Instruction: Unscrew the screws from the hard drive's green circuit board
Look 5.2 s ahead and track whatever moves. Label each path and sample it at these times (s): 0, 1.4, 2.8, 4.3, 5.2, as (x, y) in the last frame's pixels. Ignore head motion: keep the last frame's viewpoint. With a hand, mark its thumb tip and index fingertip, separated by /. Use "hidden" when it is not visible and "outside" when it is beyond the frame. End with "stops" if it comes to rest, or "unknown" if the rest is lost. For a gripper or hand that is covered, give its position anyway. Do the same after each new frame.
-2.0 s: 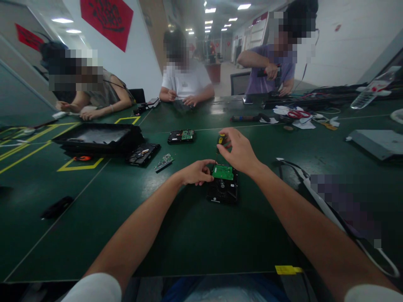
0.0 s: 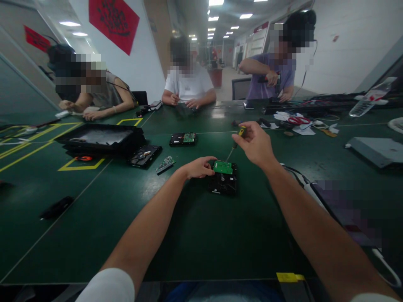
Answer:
yellow and black screwdriver: (237, 141) (226, 147) (224, 146) (221, 143) (222, 143)
right hand: (235, 136)/(240, 126) (223, 146)/(225, 138) (222, 146)/(219, 135) stops

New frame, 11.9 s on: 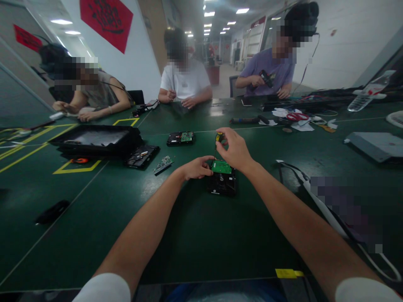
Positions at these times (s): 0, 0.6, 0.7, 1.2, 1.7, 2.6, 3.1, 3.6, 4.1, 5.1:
right hand: (219, 143)/(215, 132) (218, 143)/(215, 133) (219, 143)/(215, 132) (218, 142)/(216, 133) (219, 143)/(216, 132) (220, 142)/(216, 131) (218, 143)/(216, 133) (216, 144)/(215, 132) (218, 144)/(216, 131) (219, 135)/(217, 130)

